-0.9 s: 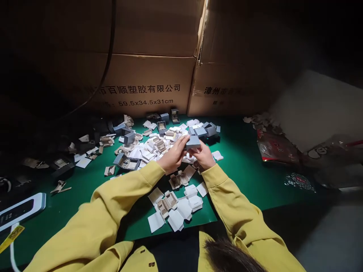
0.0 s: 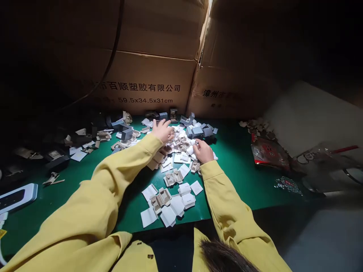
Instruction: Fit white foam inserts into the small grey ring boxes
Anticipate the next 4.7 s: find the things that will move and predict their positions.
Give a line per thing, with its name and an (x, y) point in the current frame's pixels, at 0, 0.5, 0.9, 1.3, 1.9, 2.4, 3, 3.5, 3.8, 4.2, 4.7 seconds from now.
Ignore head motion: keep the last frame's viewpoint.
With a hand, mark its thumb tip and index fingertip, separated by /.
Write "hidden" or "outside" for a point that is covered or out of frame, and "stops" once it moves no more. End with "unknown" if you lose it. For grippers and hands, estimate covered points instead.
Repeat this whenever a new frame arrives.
grey hinged ring box: hidden hidden hidden (88, 140) (98, 125) (159, 143) (166, 153) (166, 151) (167, 152) (170, 152) (170, 154)
pile of white foam inserts: (172, 145) (159, 146) stops
left hand: (173, 136)/(174, 130) (133, 138)/(131, 129) (133, 136)/(130, 127) (104, 142)/(101, 141) (108, 134)/(100, 136) (154, 144)/(157, 142) (162, 146)/(170, 146) (162, 146)/(172, 146) (164, 146)/(170, 145) (166, 147)/(171, 145) (169, 158)/(173, 148)
right hand: (195, 145)/(195, 141) (187, 151)/(184, 150) (184, 155)/(180, 154) (184, 155)/(180, 154) (184, 154)/(180, 154) (193, 142)/(193, 137) (173, 146)/(173, 146) (176, 146)/(178, 147) (175, 148)/(177, 148) (171, 152)/(169, 153) (168, 153)/(170, 155)

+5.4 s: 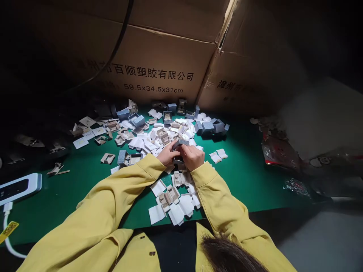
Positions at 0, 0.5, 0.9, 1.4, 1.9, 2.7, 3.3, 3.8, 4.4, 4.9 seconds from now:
grey hinged ring box: (180, 150) (180, 150) (179, 149) (180, 150) (181, 152) (180, 148) (173, 141) (172, 143) (172, 142) (122, 120)
open grey box with dark base: (129, 158) (129, 158) (129, 158) (129, 158) (129, 158) (129, 158) (129, 158) (129, 158) (129, 158) (108, 156)
white foam insert: hidden hidden hidden hidden hidden hidden hidden (192, 144) (185, 146) hidden
left hand: (181, 153)/(182, 144) (179, 156)/(183, 144) (178, 155)/(181, 146) (178, 148)/(181, 142) (178, 146)/(182, 142) (180, 145)/(182, 140) (168, 139)/(177, 136) (170, 141)/(178, 139) (169, 141)/(178, 138) (115, 116)/(134, 112)
right hand: (181, 149)/(181, 152) (181, 148)/(182, 152) (180, 152)/(178, 146) (179, 150)/(181, 152) (177, 151)/(180, 152) (181, 150)/(178, 148) (187, 145)/(188, 139) (195, 146)/(197, 147) (188, 149)/(187, 143) (126, 172)/(127, 151)

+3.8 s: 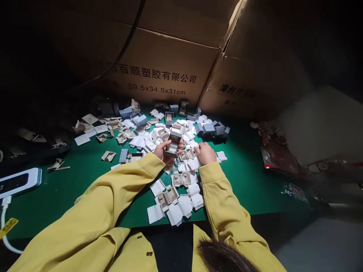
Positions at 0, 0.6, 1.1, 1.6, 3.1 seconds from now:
grey hinged ring box: (173, 144) (172, 142) (125, 118) (123, 128) (118, 129)
open grey box with dark base: (130, 156) (130, 156) (112, 154) (95, 151) (88, 152)
white foam insert: (193, 145) (185, 147) hidden hidden hidden
left hand: (171, 142)/(179, 140) (170, 141)/(179, 139) (118, 114)/(137, 112) (119, 122)/(135, 119) (116, 127)/(126, 122)
right hand: (195, 147)/(197, 148) (188, 150)/(188, 144) (126, 171)/(128, 150) (132, 147)/(132, 139) (148, 144)/(150, 140)

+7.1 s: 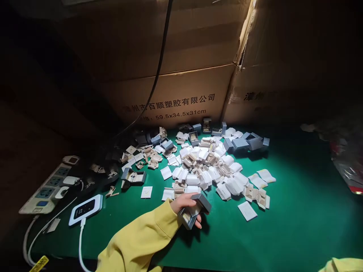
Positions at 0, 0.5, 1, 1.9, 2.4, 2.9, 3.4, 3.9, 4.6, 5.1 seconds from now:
small grey ring box: (240, 144) (240, 144) (240, 144) (240, 144) (240, 144) (233, 146) hidden hidden hidden hidden
grey hinged ring box: (195, 211) (190, 211) (191, 210) (191, 209) (192, 210) (192, 210) (191, 210) (192, 204) (223, 224) (204, 197)
open grey ring box with beige lining: (260, 144) (260, 144) (259, 147) hidden hidden (281, 159) stops
pile of white foam inserts: (207, 165) (207, 165) (207, 165) (207, 165) (207, 165) (207, 165) (207, 165) (193, 169) (191, 166) (191, 166)
left hand: (190, 204)/(196, 205) (193, 204)/(199, 204) (194, 204)/(200, 203) (195, 204)/(200, 202) (196, 205)/(200, 202) (196, 204)/(199, 204) (196, 204)/(200, 202) (192, 202)/(201, 200) (222, 216)/(231, 218) (203, 191)/(205, 188)

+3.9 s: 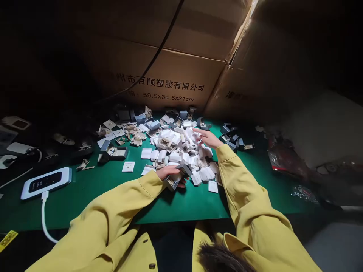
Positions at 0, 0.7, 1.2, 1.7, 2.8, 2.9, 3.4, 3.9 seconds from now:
grey hinged ring box: (179, 175) (202, 188) (188, 170) (183, 165) (194, 163) (191, 163) (187, 168) (186, 167)
left hand: (179, 172)/(186, 172) (202, 183)/(208, 185) (188, 166)/(190, 164) (184, 166)/(187, 160) (133, 151)/(131, 146) (118, 155)/(117, 154) (120, 132)/(111, 125) (122, 131)/(125, 132)
right hand: (202, 140)/(193, 131) (227, 166)/(224, 161) (220, 160)/(219, 154) (187, 166)/(185, 150) (193, 152)/(189, 151) (192, 154)/(189, 152) (188, 157)/(185, 154) (188, 157)/(185, 156)

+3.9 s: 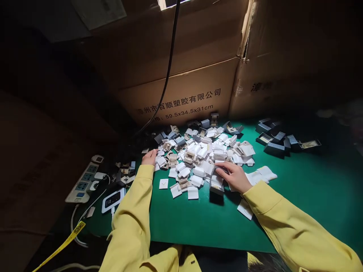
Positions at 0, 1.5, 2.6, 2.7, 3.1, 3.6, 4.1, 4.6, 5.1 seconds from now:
grey hinged ring box: (218, 180) (230, 166) (215, 168) (208, 168) (202, 162) (205, 162) (211, 166) (212, 165) (214, 169)
pile of white foam inserts: (203, 154) (210, 167) (209, 150) stops
left hand: (156, 150)/(159, 150) (211, 202)/(207, 175) (213, 166)/(211, 160) (210, 165)/(210, 161) (203, 160)/(208, 159) (198, 158)/(208, 153) (206, 162)/(210, 157) (207, 163)/(209, 155) (210, 166)/(211, 160)
right hand: (218, 169)/(215, 166) (234, 155)/(230, 153) (214, 159)/(211, 155) (219, 151)/(210, 149) (216, 155)/(214, 149) unknown

